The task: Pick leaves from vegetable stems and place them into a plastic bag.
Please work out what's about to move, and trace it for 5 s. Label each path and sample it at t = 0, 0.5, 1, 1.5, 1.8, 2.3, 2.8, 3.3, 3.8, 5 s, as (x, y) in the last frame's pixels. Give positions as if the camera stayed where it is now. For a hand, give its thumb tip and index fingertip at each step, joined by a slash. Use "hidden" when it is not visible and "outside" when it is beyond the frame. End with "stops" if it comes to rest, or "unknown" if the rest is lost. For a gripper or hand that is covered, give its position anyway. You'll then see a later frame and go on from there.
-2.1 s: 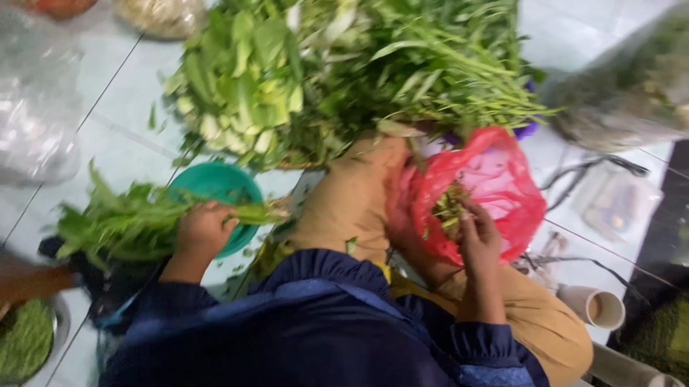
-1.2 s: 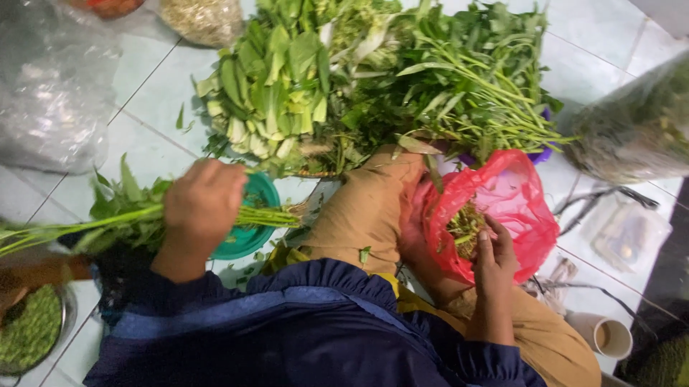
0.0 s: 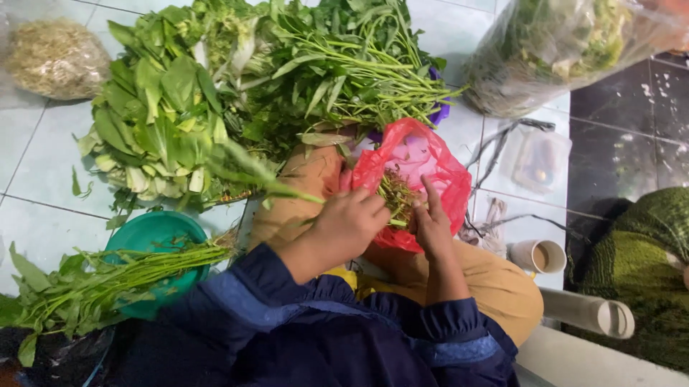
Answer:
leafy water spinach stem: (285, 190) (338, 52) (348, 67) (348, 67) (351, 57) (386, 18) (349, 51) hidden hidden hidden
thin branching water spinach stem: hidden hidden hidden hidden hidden hidden hidden hidden (306, 221) (352, 203)
small knife: hidden hidden hidden (433, 169) hidden hidden hidden (460, 224) (438, 233) (440, 205)
left hand: (379, 214)/(380, 216) (415, 96)/(445, 82) (325, 236)/(324, 230) (203, 274)/(201, 272) (257, 297)/(254, 296) (233, 292)/(234, 293) (177, 278)/(170, 262) (156, 281)/(148, 277) (318, 220)/(318, 215) (350, 186)/(351, 188)
right hand: (417, 201)/(422, 181) (397, 209)/(396, 192) (402, 208)/(401, 194) (416, 169)/(422, 171) (375, 102)/(385, 95) (419, 51)/(419, 52) (426, 147)/(423, 131) (443, 217)/(445, 201) (436, 226)/(429, 200) (446, 210)/(440, 204)

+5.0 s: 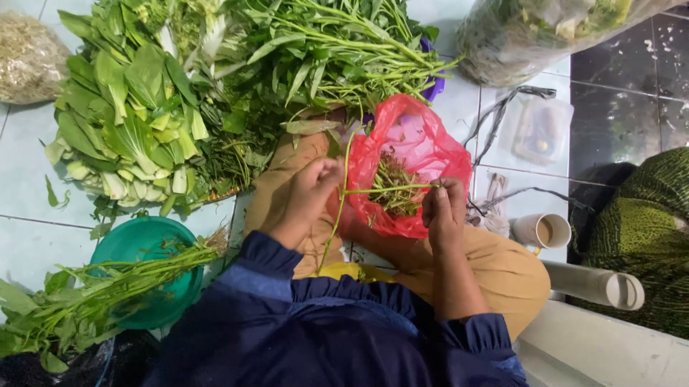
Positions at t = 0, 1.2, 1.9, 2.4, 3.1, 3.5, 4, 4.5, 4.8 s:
thin branching water spinach stem: (344, 191) (353, 184) (337, 189) (333, 200) (375, 227) (298, 137) (349, 172) (350, 4) (354, 30)
left hand: (341, 174)/(342, 176) (378, 210)/(376, 175) (335, 179)/(346, 191) (324, 186)/(337, 203) (386, 215)/(397, 232) (273, 126)/(298, 144) (335, 156)/(353, 177) outside outside/(323, 11)
right hand: (444, 192)/(437, 185) (408, 192)/(399, 188) (421, 203)/(414, 174) (407, 205)/(398, 185) (434, 173)/(426, 170) (424, 200)/(409, 176) (425, 186)/(414, 186) (443, 180)/(429, 185) (444, 181)/(426, 180)

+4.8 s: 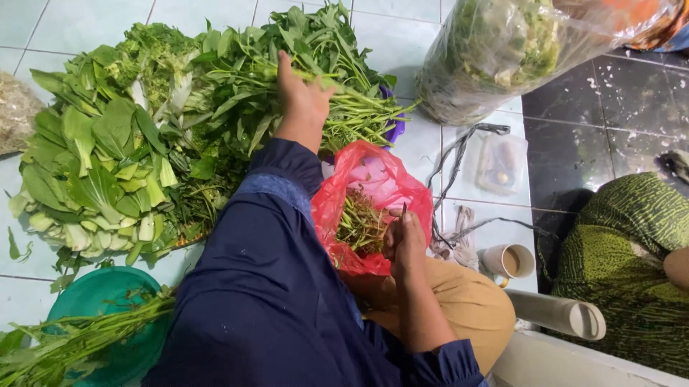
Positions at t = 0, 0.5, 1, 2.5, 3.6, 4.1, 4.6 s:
small handful of water spinach stems: hidden hidden hidden outside (316, 270) stops
small knife: (405, 211) (390, 211) (392, 215) hidden hidden hidden hidden
left hand: (277, 50)/(284, 63) (273, 124)/(280, 109) (156, 353)/(157, 364) (67, 298)/(70, 289) (344, 243)/(346, 240) (343, 244)/(341, 244) (342, 241)/(339, 240)
right hand: (406, 214)/(390, 213) (388, 215)/(385, 201) (385, 217)/(383, 208) (379, 227)/(386, 209) (371, 238)/(366, 216) (362, 236)/(369, 220) (363, 232)/(364, 226)

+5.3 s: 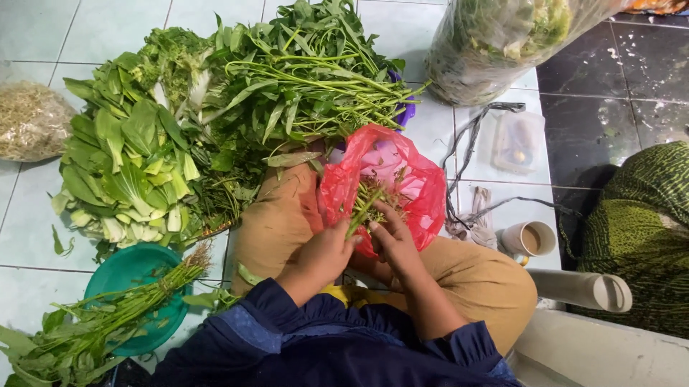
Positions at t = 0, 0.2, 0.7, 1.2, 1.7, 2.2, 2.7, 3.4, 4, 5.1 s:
large bunch of water spinach: (108, 317) (108, 317) (108, 317) (108, 317) (108, 317) (116, 325) (109, 328) (312, 101) (307, 134) (256, 143)
small handful of water spinach stems: (328, 247) (324, 251) (254, 199) (310, 64) hidden hidden hidden hidden hidden hidden
left hand: (354, 237)/(349, 230) (360, 242)/(351, 236) (332, 181)/(324, 179) (369, 87)/(402, 49) (198, 262)/(190, 247) (159, 310)/(143, 296) (151, 302)/(142, 285) (372, 164)/(388, 146) (355, 146)/(355, 140) (339, 153)/(331, 144)
right hand: (373, 224)/(373, 200) (372, 221)/(374, 211) (383, 212)/(381, 202) (386, 214)/(380, 203) (386, 214)/(383, 206) (384, 215)/(382, 207) (391, 214)/(391, 203) (382, 232)/(392, 196) (420, 196)/(428, 188) (404, 211)/(409, 216)

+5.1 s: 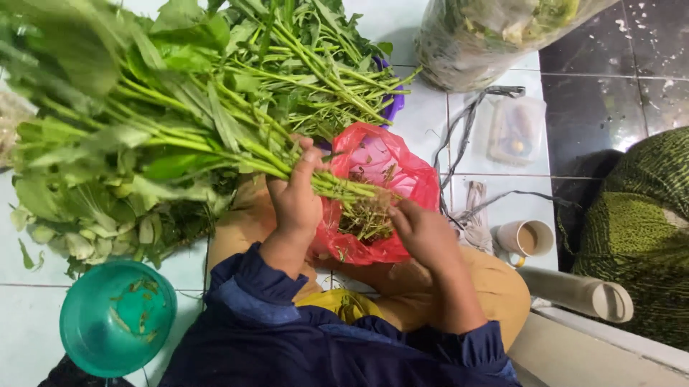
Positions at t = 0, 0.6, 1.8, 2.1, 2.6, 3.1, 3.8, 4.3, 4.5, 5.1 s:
large bunch of water spinach: (221, 145) (236, 146) (213, 200) (210, 229) (269, 258) (300, 260) (295, 269) stops
leafy water spinach stem: hidden hidden hidden hidden hidden hidden (302, 208) (311, 216) (315, 222) (262, 211)
small knife: hidden hidden (425, 221) (403, 221) (381, 213) (399, 202) (432, 199) (393, 211) (396, 203) hidden
left hand: (312, 157)/(304, 146) (334, 166)/(330, 153) (304, 210)/(298, 147) (290, 246)/(305, 201) (318, 290)/(332, 270) (304, 231)/(302, 229) (287, 222)/(287, 207) (302, 223)/(307, 215) (319, 231)/(320, 214) (260, 219)/(273, 196)
right hand: (390, 215)/(396, 218) (395, 224)/(407, 225) (397, 223)/(397, 206) (393, 230)/(388, 213) (393, 219)/(386, 213) (406, 216)/(406, 159) (421, 203)/(419, 199) (400, 217)/(392, 186) (402, 209)/(396, 194) (467, 183)/(462, 180)

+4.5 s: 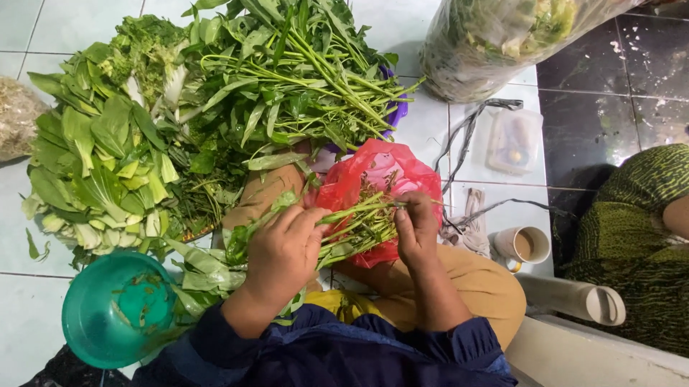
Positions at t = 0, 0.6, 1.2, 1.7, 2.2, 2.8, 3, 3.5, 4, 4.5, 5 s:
leafy water spinach stem: (321, 219) (274, 203) (325, 89) (325, 89) hidden hidden hidden hidden hidden hidden hidden
thick water spinach stem: hidden hidden (302, 228) (310, 225) (191, 203) (312, 213) (319, 228) (306, 222) (316, 227) (337, 259) (314, 68)
small knife: (398, 204) hidden hidden hidden hidden (401, 214) (404, 213) (397, 215) (389, 216) hidden hidden
left hand: (326, 225)/(327, 209) (273, 209)/(286, 188) (321, 163)/(310, 168) (307, 231)/(302, 226) (170, 213)/(168, 203) (302, 220)/(320, 209) (314, 230)/(328, 220) (295, 229)/(311, 220) (312, 231)/(321, 220) (345, 257)/(353, 247) (335, 92)/(350, 65)
right hand: (404, 210)/(398, 196) (467, 188)/(462, 184) (415, 191)/(410, 186) (425, 194)/(418, 172) (440, 207)/(432, 182) (406, 222)/(409, 191) (411, 217)/(411, 198) (430, 191)/(420, 181) (395, 222)/(396, 191) (413, 193)/(408, 188) (400, 201)/(400, 181)

